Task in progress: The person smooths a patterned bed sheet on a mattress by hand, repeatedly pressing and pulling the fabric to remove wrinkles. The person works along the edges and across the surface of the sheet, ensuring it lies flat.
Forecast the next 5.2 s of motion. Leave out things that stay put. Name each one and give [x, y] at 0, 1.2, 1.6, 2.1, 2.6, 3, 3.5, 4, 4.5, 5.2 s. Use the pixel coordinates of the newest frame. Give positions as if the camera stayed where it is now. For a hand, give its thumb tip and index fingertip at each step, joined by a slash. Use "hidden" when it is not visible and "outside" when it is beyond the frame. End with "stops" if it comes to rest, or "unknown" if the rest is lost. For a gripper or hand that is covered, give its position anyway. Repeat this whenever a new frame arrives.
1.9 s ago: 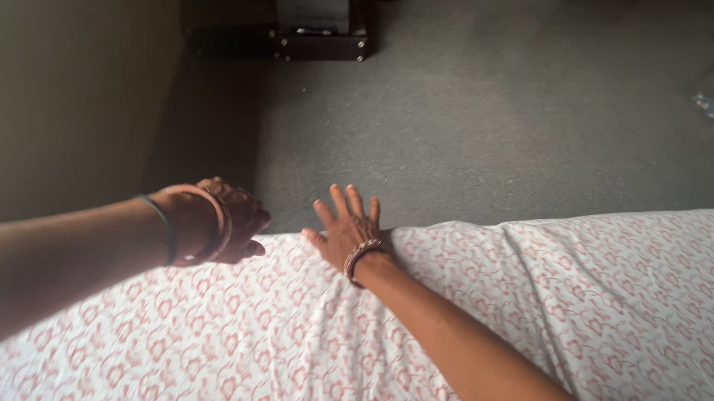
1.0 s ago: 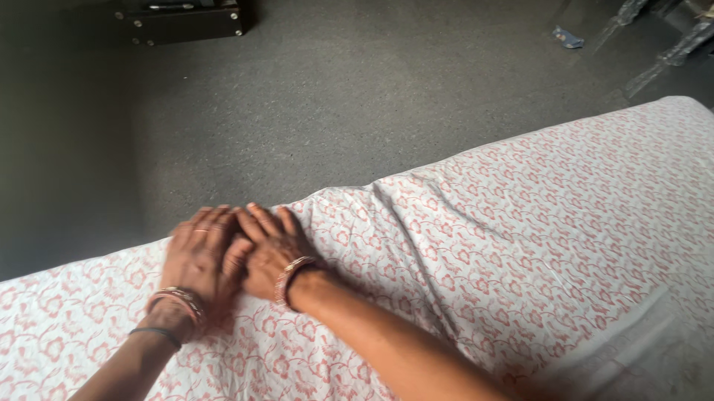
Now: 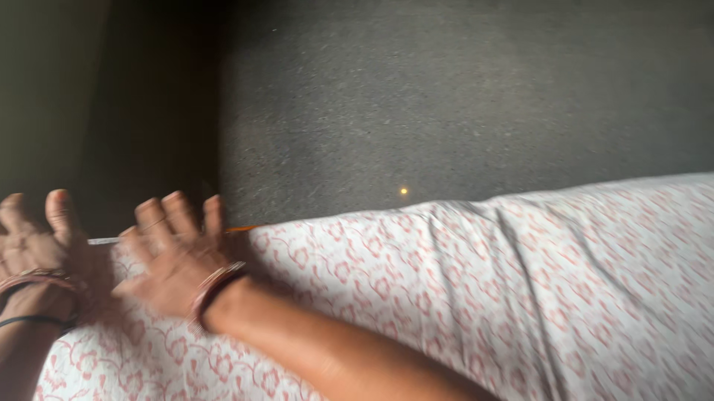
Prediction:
white bed sheet with pink floral pattern: [390, 290] [124, 391] [127, 388] outside outside outside outside outside outside outside
left hand: [85, 204]/[32, 207] outside outside outside outside outside outside outside outside outside
right hand: [126, 288]/[134, 233] outside outside outside outside outside outside outside outside outside

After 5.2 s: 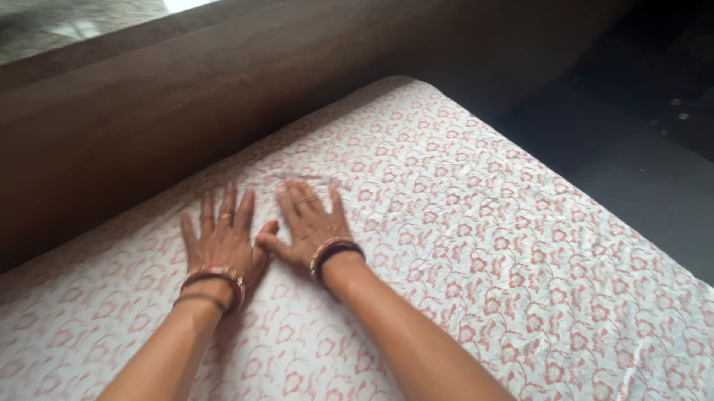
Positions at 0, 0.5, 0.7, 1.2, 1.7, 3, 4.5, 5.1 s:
white bed sheet with pink floral pattern: [379, 256] [330, 260] [319, 263] [350, 256] [393, 254] outside outside outside
left hand: [275, 225]/[250, 190] [208, 287]/[197, 247] [200, 289]/[184, 245] [214, 224]/[184, 195] [350, 215]/[321, 174] outside outside outside
right hand: [259, 242]/[282, 192] [218, 309]/[210, 254] [201, 317]/[197, 250] [217, 249]/[226, 187] [473, 180]/[506, 157] outside outside outside

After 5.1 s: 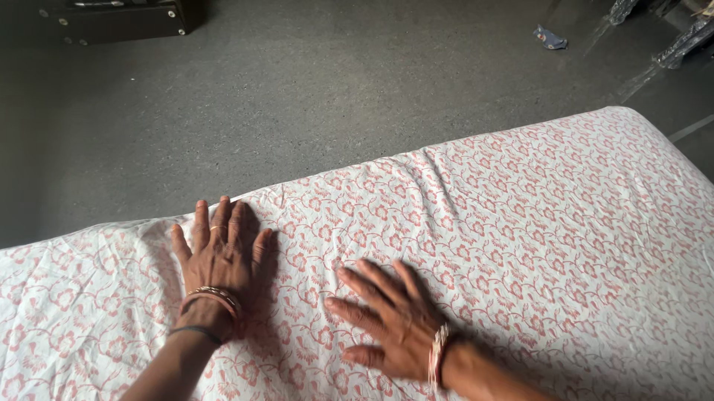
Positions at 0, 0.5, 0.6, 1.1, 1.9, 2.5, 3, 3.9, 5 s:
white bed sheet with pink floral pattern: [424, 262] [467, 275] [460, 278] [487, 274] [471, 267] [548, 288] [483, 289] [537, 285] [453, 290]
left hand: [269, 233]/[238, 202] [342, 280]/[311, 234] [384, 337]/[343, 267] [333, 211]/[310, 184] [242, 233]/[214, 208] [402, 269]/[383, 215] [396, 251]/[384, 204] [397, 255]/[385, 207] [370, 209]/[346, 174]
right hand: [351, 357]/[335, 299] [356, 246]/[346, 209] [351, 318]/[351, 268] [347, 206]/[356, 177] [319, 225]/[335, 191] [427, 252]/[453, 211] [536, 239]/[561, 217] [402, 263]/[407, 213] [400, 176]/[416, 152]

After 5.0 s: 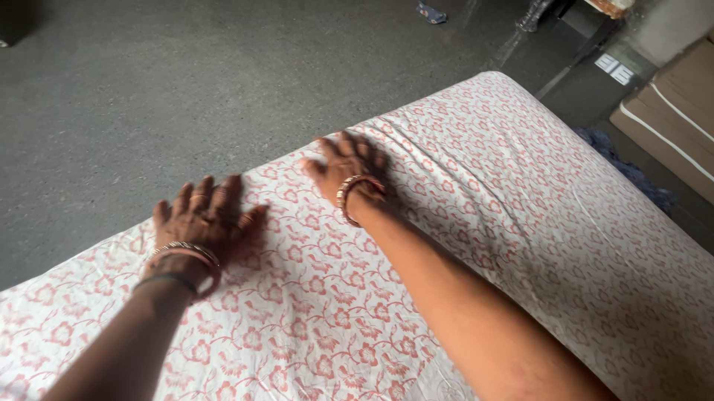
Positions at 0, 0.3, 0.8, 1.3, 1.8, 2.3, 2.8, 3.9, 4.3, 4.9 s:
white bed sheet with pink floral pattern: [374, 273] [399, 251] [320, 285] [297, 290] [290, 291] [290, 287] [256, 313] [206, 332] [245, 281] [212, 292]
left hand: [267, 208]/[239, 173] [136, 169]/[161, 165] [147, 224]/[140, 222] [123, 207]/[106, 212] [162, 222]/[157, 218] [149, 219]/[138, 230] [71, 268]/[66, 256] outside outside outside
right hand: [302, 165]/[317, 137] [242, 250]/[243, 203] [215, 197]/[219, 198] [218, 191]/[213, 188] [222, 186]/[214, 182] [204, 188]/[215, 186] [140, 228]/[149, 229] [53, 255]/[76, 255] outside outside

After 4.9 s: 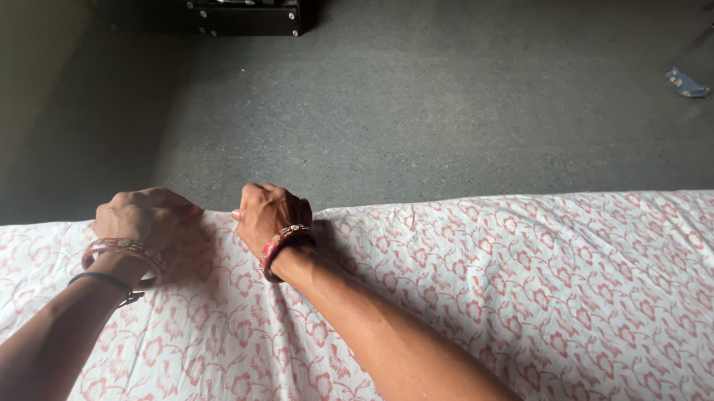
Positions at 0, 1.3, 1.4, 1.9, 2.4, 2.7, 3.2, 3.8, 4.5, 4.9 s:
white bed sheet with pink floral pattern: [390, 290] [213, 313] [203, 318] [154, 347] [140, 335] [165, 316] [165, 309] [170, 311] [109, 322] [171, 316]
left hand: [183, 210]/[186, 210] [125, 233]/[130, 225] [121, 227]/[124, 222] [106, 277]/[120, 261] [94, 265]/[72, 214] [125, 264]/[114, 215] [126, 219]/[121, 224] [134, 213]/[133, 217] [38, 229]/[26, 225] [161, 226]/[150, 224]
right hand: [233, 212]/[247, 210] [173, 228]/[189, 218] [175, 222]/[188, 222] [128, 260]/[141, 240] [108, 282]/[140, 215] [148, 269]/[178, 209] [175, 222]/[193, 217] [175, 215]/[179, 218] [78, 227]/[92, 231] [172, 216]/[186, 214]

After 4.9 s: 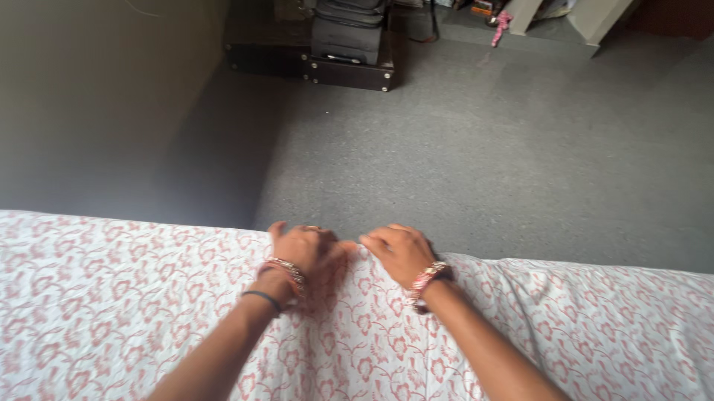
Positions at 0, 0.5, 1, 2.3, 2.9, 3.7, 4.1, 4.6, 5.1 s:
white bed sheet with pink floral pattern: [351, 323] [407, 343] [507, 346] outside outside outside outside outside outside
left hand: [349, 248]/[331, 244] [388, 261]/[389, 257] [383, 264]/[376, 254] [542, 287]/[525, 256] outside outside outside outside outside
right hand: [367, 241]/[370, 241] [417, 254]/[417, 255] [393, 251]/[391, 251] [546, 249]/[541, 254] outside outside outside outside outside

